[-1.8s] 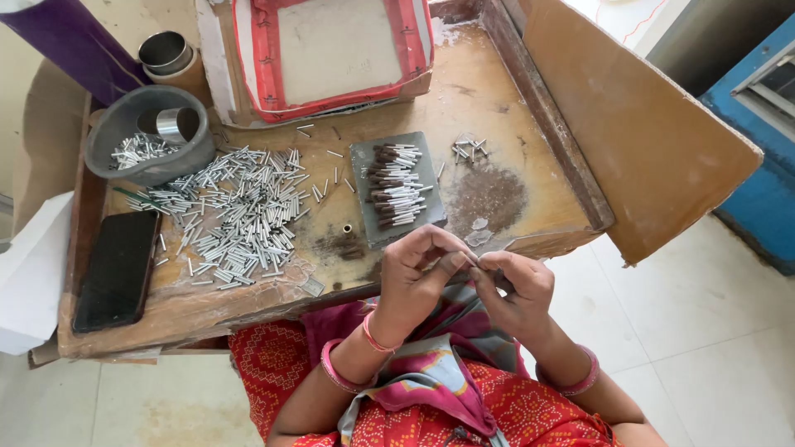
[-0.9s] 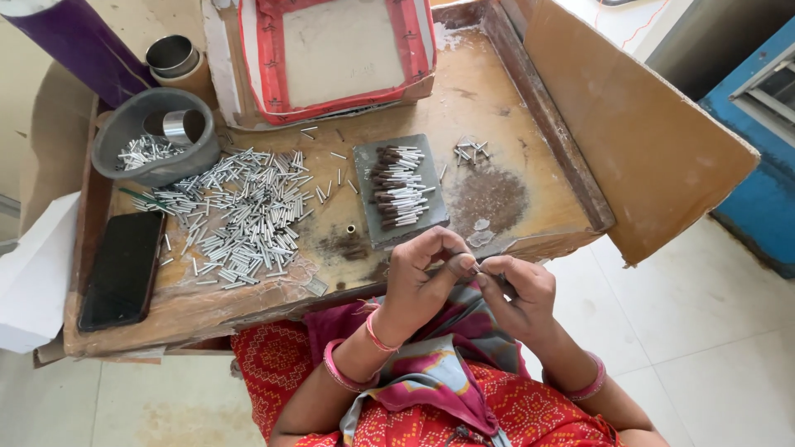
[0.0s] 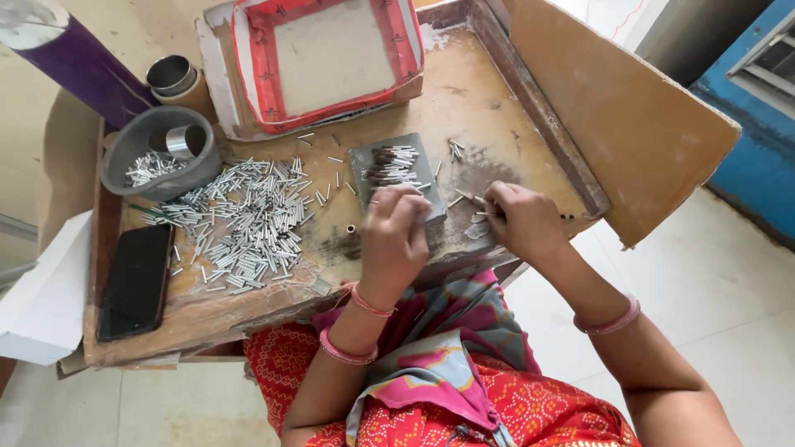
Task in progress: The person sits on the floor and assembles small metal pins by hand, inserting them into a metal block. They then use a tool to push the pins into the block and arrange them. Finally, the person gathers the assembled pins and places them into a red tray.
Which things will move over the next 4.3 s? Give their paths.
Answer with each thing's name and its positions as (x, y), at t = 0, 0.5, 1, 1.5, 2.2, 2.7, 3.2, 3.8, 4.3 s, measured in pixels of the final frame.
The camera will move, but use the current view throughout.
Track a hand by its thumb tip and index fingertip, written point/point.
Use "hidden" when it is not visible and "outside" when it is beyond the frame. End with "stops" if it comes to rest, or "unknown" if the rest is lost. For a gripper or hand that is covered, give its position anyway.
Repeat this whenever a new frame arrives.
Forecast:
metal pin with brown bristles: (479, 200) (480, 204) (475, 225) (456, 235) (476, 256) (472, 260) (476, 270) (385, 195) hidden
metal pin with brown bristles: hidden hidden hidden hidden (472, 217) (472, 217) (472, 217) (477, 211) (477, 241)
left hand: (420, 213)/(423, 208) (458, 224)/(475, 199) (459, 225)/(459, 222) (454, 238)/(451, 235) (465, 257)/(466, 251) (463, 256)/(464, 251) (469, 260)/(463, 258) (390, 198)/(387, 188) (472, 237)/(469, 234)
right hand: (490, 206)/(492, 200) (485, 208)/(486, 204) (495, 216)/(485, 198) (471, 250)/(461, 214) (478, 262)/(487, 258) (476, 271)/(475, 264) (481, 271)/(487, 265) (482, 217)/(489, 216) (477, 239)/(490, 235)

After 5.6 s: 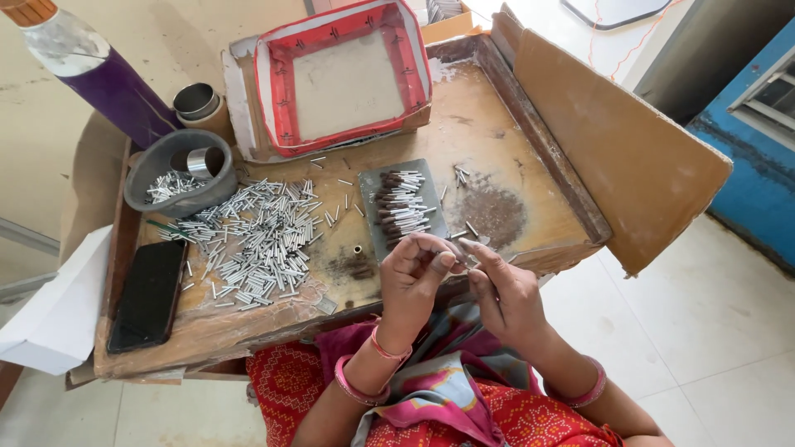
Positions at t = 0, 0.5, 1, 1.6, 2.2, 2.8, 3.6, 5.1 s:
metal pin with brown bristles: (462, 258) (467, 270) (475, 278) (474, 278) (472, 277) (406, 220) hidden hidden
metal pin with brown bristles: (458, 235) (458, 235) (458, 235) (458, 235) (458, 235) (467, 231) (459, 247) (467, 268)
left hand: (450, 254)/(447, 253) (460, 274)/(455, 267) (467, 274)/(466, 271) (470, 278)/(465, 273) (468, 277)/(463, 271) (412, 217)/(410, 214) (448, 245)/(447, 241) (461, 268)/(461, 262)
right hand: (475, 269)/(467, 240) (476, 284)/(466, 249) (480, 285)/(488, 282) (476, 293)/(482, 284) (473, 287)/(480, 280) (473, 237)/(479, 229) (476, 261)/(469, 240) (474, 282)/(474, 276)

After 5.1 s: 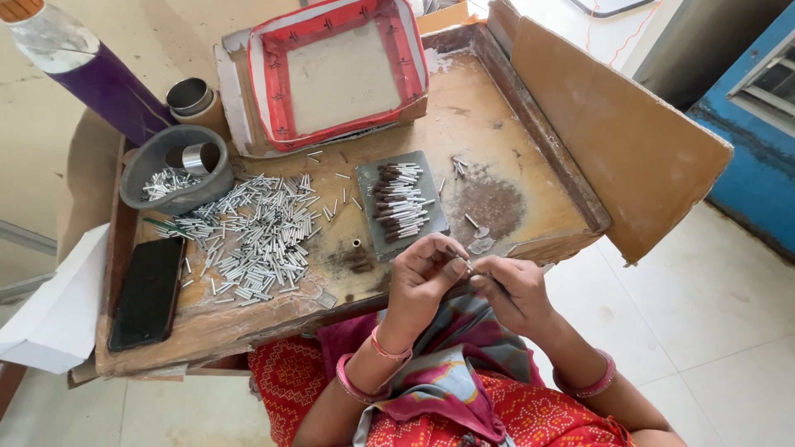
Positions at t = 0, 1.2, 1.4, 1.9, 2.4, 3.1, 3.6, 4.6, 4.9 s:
metal pin with brown bristles: (468, 264) (409, 217) hidden hidden hidden hidden hidden hidden hidden
metal pin with brown bristles: (472, 221) (475, 226) (476, 249) (460, 245) (460, 256) (474, 265) (475, 273) (406, 210) hidden
metal pin with brown bristles: (441, 186) (441, 186) (441, 186) (441, 186) (441, 186) (441, 186) (441, 186) (449, 187) (475, 212)
left hand: (463, 264)/(462, 259) (416, 218)/(415, 210) (470, 248)/(469, 244) (450, 242)/(448, 240) (454, 249)/(449, 248) (461, 264)/(461, 260) (467, 268)/(467, 265) (410, 211)/(407, 203) (421, 220)/(422, 218)
right hand: (475, 278)/(475, 272) (481, 230)/(487, 224) (480, 252)/(486, 247) (481, 250)/(469, 233) (466, 262)/(464, 221) (479, 274)/(483, 268) (478, 287)/(482, 281) (464, 195)/(451, 185) (481, 217)/(489, 210)

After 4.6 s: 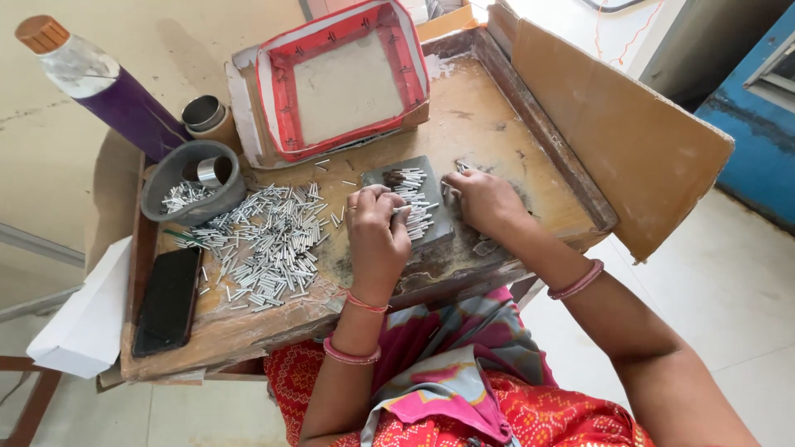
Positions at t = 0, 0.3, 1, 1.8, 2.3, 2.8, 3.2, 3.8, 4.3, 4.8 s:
metal pin with brown bristles: (445, 185) (471, 209) (497, 257) (462, 249) (474, 255) (467, 258) (472, 263) (473, 266) (478, 263) (471, 251)
left hand: (406, 210)/(402, 203) (417, 220)/(418, 217) (495, 268)/(492, 267) (461, 253)/(456, 249) (465, 262)/(467, 253) (453, 252)/(453, 250) (466, 262)/(466, 258) (465, 259)/(462, 257) (472, 268)/(471, 262) (463, 257)/(457, 251)
right hand: (461, 193)/(448, 183) (479, 214)/(486, 206) (511, 227)/(494, 214) (474, 265)/(461, 232) (476, 264)/(482, 259) (475, 269)/(481, 263) (477, 272)/(483, 264) (483, 273)/(486, 270) (482, 272)/(486, 268) (479, 251)/(480, 247)

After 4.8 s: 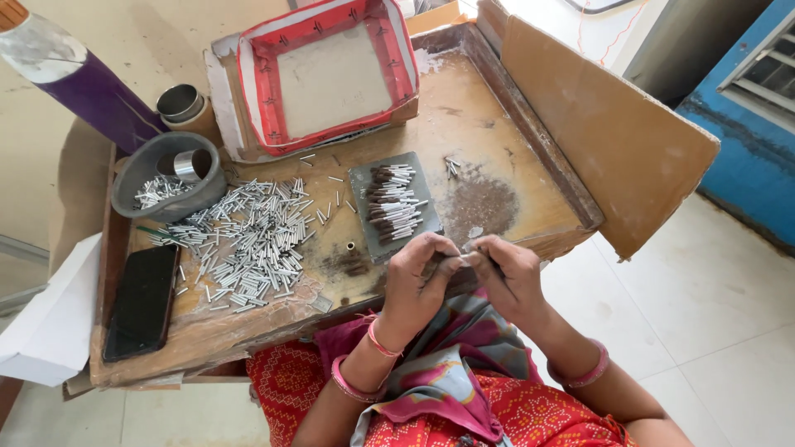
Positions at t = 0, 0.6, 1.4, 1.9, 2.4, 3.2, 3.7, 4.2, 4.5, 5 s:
metal pin with brown bristles: (466, 256) (416, 214) hidden hidden hidden hidden hidden hidden hidden hidden
metal pin with brown bristles: hidden (473, 193) (472, 243) (469, 255) (478, 265) (471, 259) (476, 268) (474, 269) (410, 218) hidden
metal pin with brown bristles: hidden (466, 200) (464, 221) stops
left hand: (457, 261)/(451, 255) (416, 214)/(414, 209) (462, 240)/(462, 239) (463, 251)/(459, 249) (471, 266)/(468, 262) (459, 256)/(460, 252) (473, 272)/(468, 267) (470, 270)/(464, 261) (412, 221)/(411, 215) (446, 232)/(451, 225)
right hand: (473, 255)/(475, 251) (476, 201)/(485, 197) (483, 247)/(478, 229) (479, 270)/(472, 222) (477, 281)/(469, 232) (478, 273)/(485, 268) (478, 280)/(484, 274) (476, 276)/(481, 270) (480, 226)/(480, 206) (478, 229)/(484, 221)

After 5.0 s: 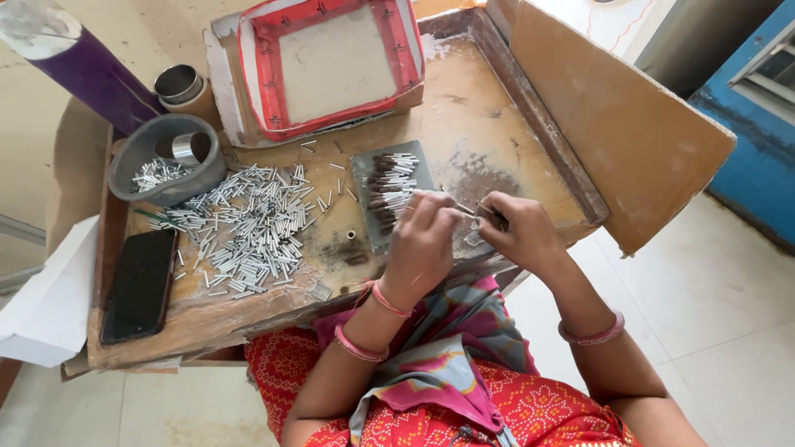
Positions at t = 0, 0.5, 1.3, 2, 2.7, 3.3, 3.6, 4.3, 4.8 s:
metal pin with brown bristles: (473, 216) (480, 235) (479, 248) (476, 254) (480, 260) (454, 239) (390, 203) hidden hidden
metal pin with brown bristles: (465, 209) (465, 209) (465, 209) (465, 209) (465, 209) (465, 209) (468, 217) (481, 241) (451, 232)
left hand: (451, 224)/(456, 217) (471, 232)/(471, 230) (469, 248)/(470, 245) (463, 247)/(464, 247) (474, 259)/(473, 253) (444, 242)/(446, 237) (397, 204)/(392, 198) (467, 234)/(467, 234) (442, 227)/(439, 225)
right hand: (482, 221)/(489, 213) (485, 243)/(489, 236) (483, 255)/(478, 211) (482, 264)/(491, 261) (483, 266)/(487, 261) (488, 235)/(489, 233) (476, 220)/(483, 218) (529, 213)/(516, 193) (477, 249)/(462, 226)

